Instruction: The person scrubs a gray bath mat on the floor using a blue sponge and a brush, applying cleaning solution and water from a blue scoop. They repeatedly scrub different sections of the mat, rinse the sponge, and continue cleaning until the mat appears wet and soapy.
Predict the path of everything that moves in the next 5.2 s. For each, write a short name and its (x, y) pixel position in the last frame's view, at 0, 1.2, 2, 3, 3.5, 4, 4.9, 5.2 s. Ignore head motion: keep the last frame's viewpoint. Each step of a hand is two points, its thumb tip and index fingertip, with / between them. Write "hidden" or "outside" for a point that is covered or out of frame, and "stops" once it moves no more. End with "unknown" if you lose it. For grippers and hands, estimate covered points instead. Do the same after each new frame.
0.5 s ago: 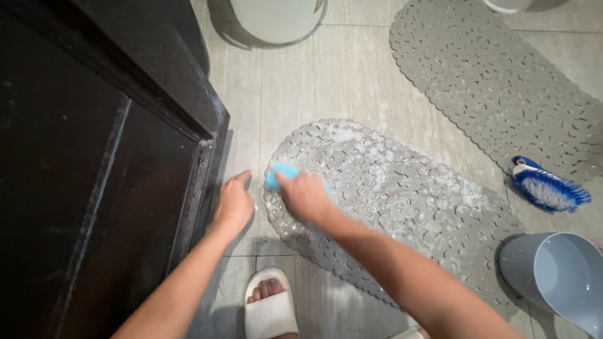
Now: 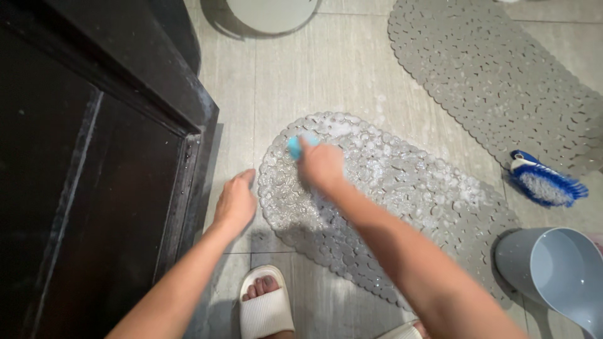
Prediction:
light blue scrub brush: (307, 150) (321, 211) (344, 198) (331, 241) (329, 211) (346, 166) (393, 128) (298, 157)
left hand: (245, 189)/(253, 169) (264, 204)/(273, 182) (273, 200)/(277, 181) (285, 209)/(285, 190) (284, 210)/(288, 192) (285, 209)/(289, 192) (285, 210)/(294, 190) (286, 212)/(291, 195)
right hand: (300, 159)/(304, 147) (312, 223)/(311, 211) (337, 210)/(336, 199) (329, 246)/(324, 228) (328, 213)/(322, 202) (346, 176)/(343, 161) (384, 137)/(396, 128) (296, 161)/(298, 160)

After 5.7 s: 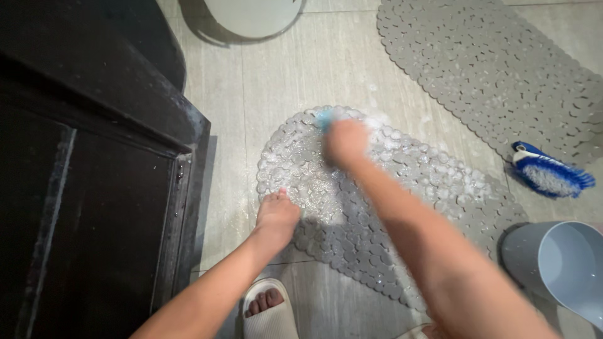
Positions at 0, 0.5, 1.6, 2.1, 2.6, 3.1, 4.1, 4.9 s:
light blue scrub brush: (332, 124) (358, 106) (342, 102) (322, 119) (298, 142) (442, 166) (383, 149) (377, 178)
right hand: (333, 137)/(338, 135) (347, 116)/(360, 104) (333, 112)/(349, 99) (311, 131)/(323, 126) (292, 152)/(302, 140) (422, 159)/(445, 162) (373, 151)/(390, 147) (361, 175)/(379, 177)

